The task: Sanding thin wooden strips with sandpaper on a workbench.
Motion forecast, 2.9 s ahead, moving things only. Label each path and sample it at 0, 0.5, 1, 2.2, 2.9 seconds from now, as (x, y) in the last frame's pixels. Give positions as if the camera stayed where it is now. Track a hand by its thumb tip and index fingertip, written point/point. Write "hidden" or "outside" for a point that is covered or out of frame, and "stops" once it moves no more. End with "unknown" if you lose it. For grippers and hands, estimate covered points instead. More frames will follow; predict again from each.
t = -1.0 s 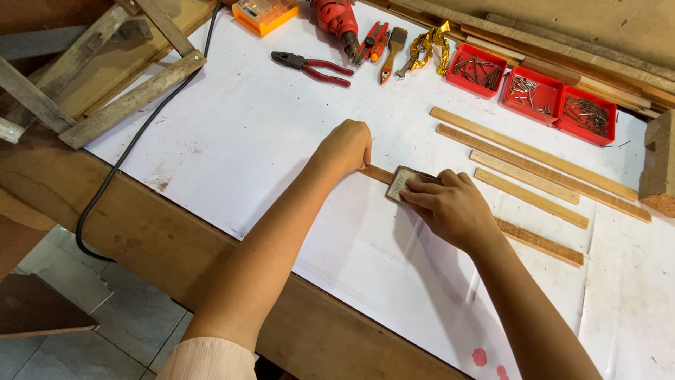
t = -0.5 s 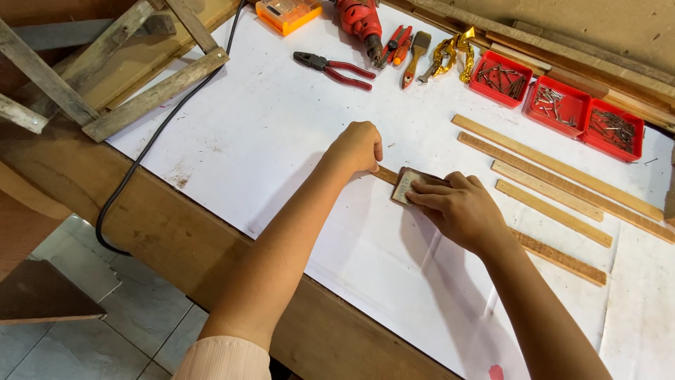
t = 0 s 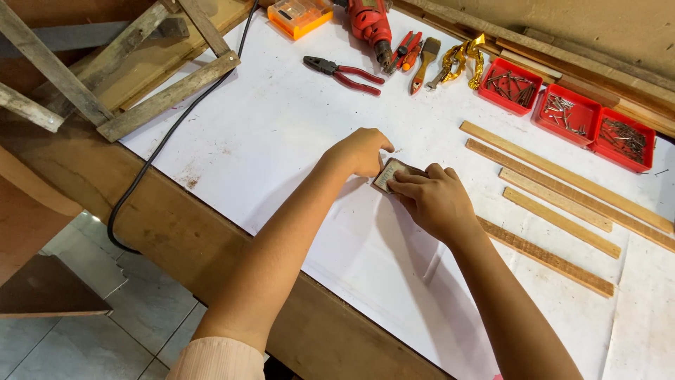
folded piece of sandpaper: (395, 177) (437, 196) (429, 193) (480, 217) (522, 232)
left hand: (376, 168)/(393, 154) (401, 184)/(400, 179) (394, 177)/(397, 177) (445, 206)/(454, 204) (486, 230)/(486, 224)
right hand: (398, 198)/(392, 184) (444, 217)/(435, 204) (435, 215)/(428, 201) (481, 239)/(478, 223) (513, 253)/(512, 239)

